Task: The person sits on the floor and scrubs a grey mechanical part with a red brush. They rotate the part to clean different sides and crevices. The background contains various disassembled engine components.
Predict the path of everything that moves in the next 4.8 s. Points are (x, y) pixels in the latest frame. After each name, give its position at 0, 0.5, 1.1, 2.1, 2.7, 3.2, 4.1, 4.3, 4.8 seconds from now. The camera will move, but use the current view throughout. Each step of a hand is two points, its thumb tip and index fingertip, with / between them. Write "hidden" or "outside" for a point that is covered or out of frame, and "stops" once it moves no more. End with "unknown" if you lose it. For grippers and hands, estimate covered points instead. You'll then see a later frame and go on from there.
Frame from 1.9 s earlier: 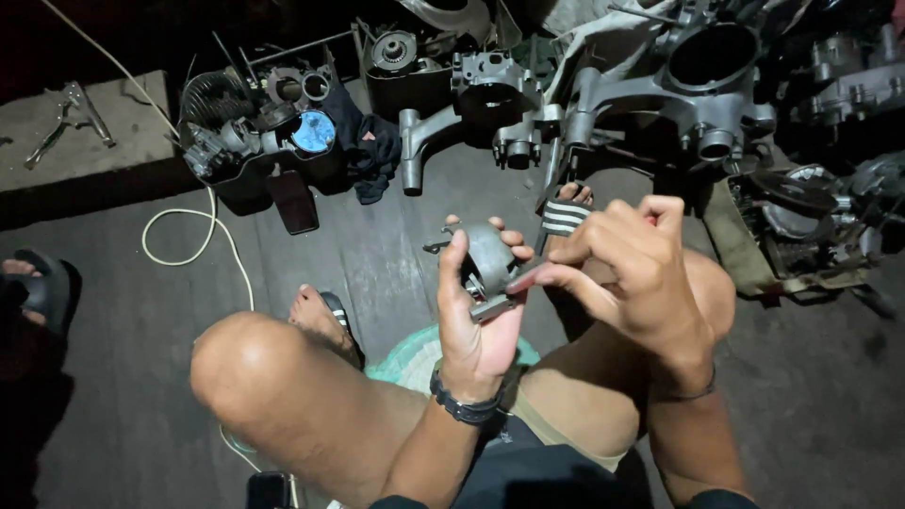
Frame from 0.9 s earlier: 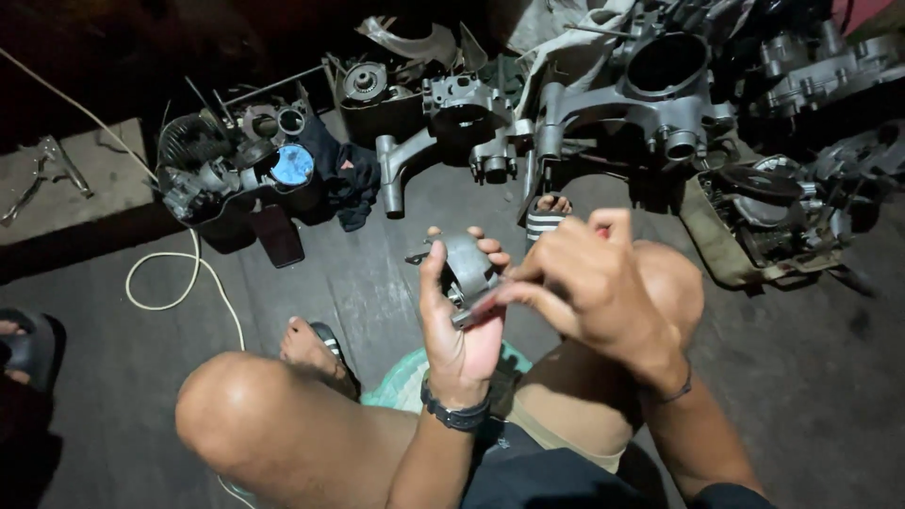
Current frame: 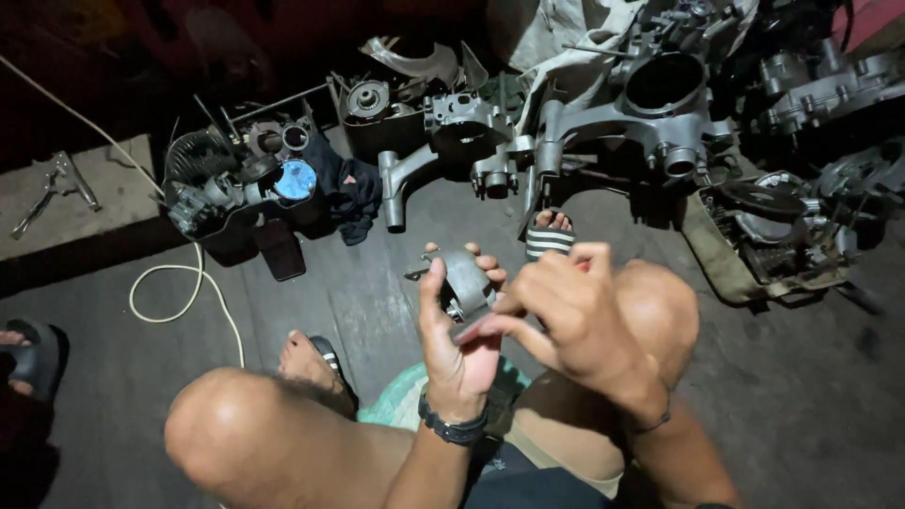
red-handled brush: (478, 327) (478, 323) (476, 324) (485, 314) (474, 323) (481, 324) (493, 311) (494, 303) (501, 300)
left hand: (439, 266)/(465, 251) (430, 266)/(458, 249) (433, 266)/(460, 252) (429, 265)/(442, 247) (432, 268)/(460, 250) (437, 270)/(467, 252) (427, 273)/(423, 251) (425, 274)/(419, 252) (429, 271)/(440, 249)
right hand: (488, 318)/(500, 319) (489, 313)/(498, 316) (482, 321)/(490, 321) (496, 308)/(515, 302) (482, 320)/(486, 322) (491, 321)/(500, 318) (500, 305)/(524, 300) (503, 298)/(526, 291) (510, 297)/(530, 289)

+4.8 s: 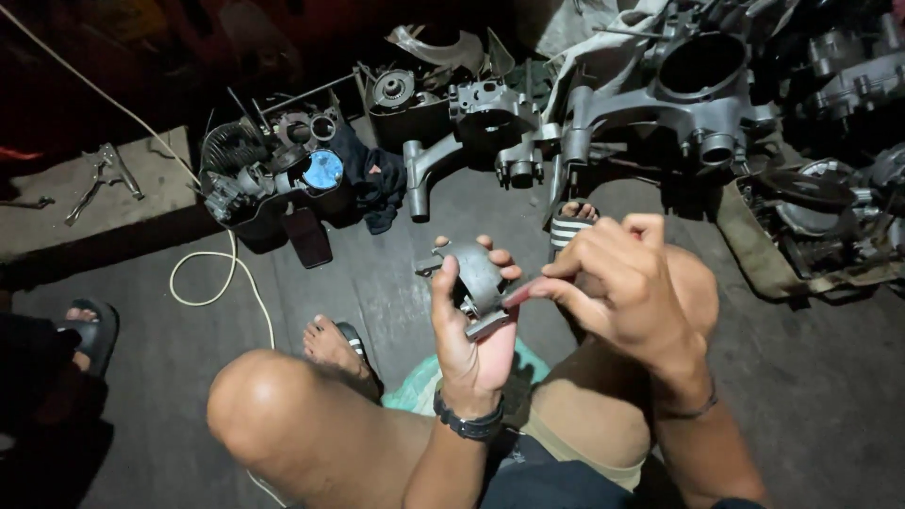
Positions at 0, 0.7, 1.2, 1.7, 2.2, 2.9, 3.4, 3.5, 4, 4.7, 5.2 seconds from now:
red-handled brush: (522, 293) (511, 307) (521, 294) (503, 312) (503, 321) (505, 312) (487, 329) (501, 308) (481, 331) (505, 321) (503, 324)
left hand: (450, 263)/(461, 241) (453, 267)/(454, 243) (455, 270)/(448, 246) (453, 268)/(482, 248) (455, 269)/(472, 246) (453, 270)/(476, 246) (448, 272)/(475, 250) (450, 269)/(475, 247) (447, 272)/(472, 249) (453, 270)/(441, 243) (454, 271)/(470, 246)
right hand: (530, 290)/(552, 283) (522, 300)/(538, 299) (531, 288)/(552, 289) (513, 306)/(534, 307) (513, 313)/(525, 314) (514, 308)/(530, 307) (496, 325)/(511, 324) (508, 300)/(531, 303) (493, 328)/(511, 324) (511, 319)/(534, 313) (509, 319)/(528, 314)

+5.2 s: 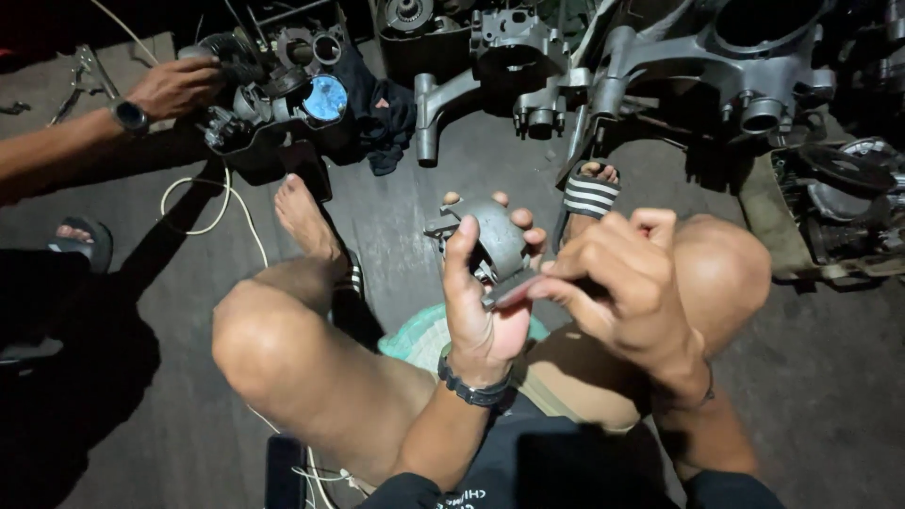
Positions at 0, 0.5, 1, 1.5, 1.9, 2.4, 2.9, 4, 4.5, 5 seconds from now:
grey rounded metal engine part: (496, 242) (493, 241) (484, 237) (480, 238) (474, 239) (473, 245) (481, 246) (467, 244) (466, 241) (462, 236)
red-handled brush: (519, 290) (522, 284) (518, 270) (515, 281) (521, 261) (501, 286) (499, 295) (514, 263) (495, 280) (496, 281)
left hand: (468, 224)/(488, 196) (463, 224)/(490, 199) (454, 222)/(480, 196) (451, 223)/(482, 197) (443, 222)/(476, 198) (441, 223)/(478, 201) (449, 226)/(488, 202) (441, 232)/(435, 198) (439, 225)/(434, 197) (432, 221)/(470, 191)
right hand: (527, 285)/(549, 281) (528, 275)/(553, 281) (527, 263)/(549, 261) (529, 270)/(539, 275) (528, 252)/(548, 254) (519, 267)/(525, 267) (505, 290)/(529, 284) (515, 251)/(550, 251) (491, 264)/(531, 258) (495, 275)/(524, 262)

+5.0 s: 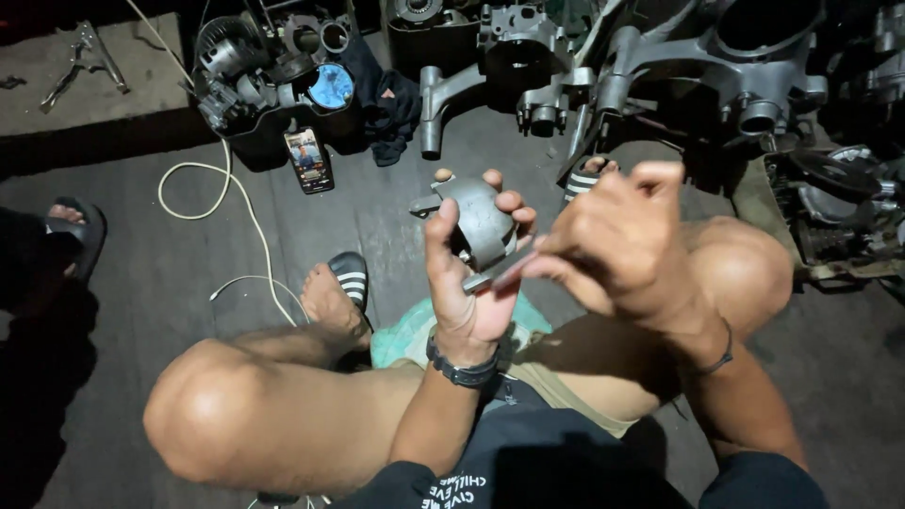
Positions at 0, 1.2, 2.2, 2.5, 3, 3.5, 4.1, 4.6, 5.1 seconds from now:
red-handled brush: (515, 269) (527, 254) (524, 265) (505, 285) (505, 285) (506, 282) (509, 270) (507, 272) (504, 277)
right hand: (514, 262)/(544, 251) (532, 236)/(563, 235) (534, 254)/(557, 252) (511, 272)/(535, 283) (515, 268)/(532, 275) (513, 268)/(535, 270) (521, 247)/(529, 262) (514, 253)/(527, 260) (509, 262)/(527, 267)

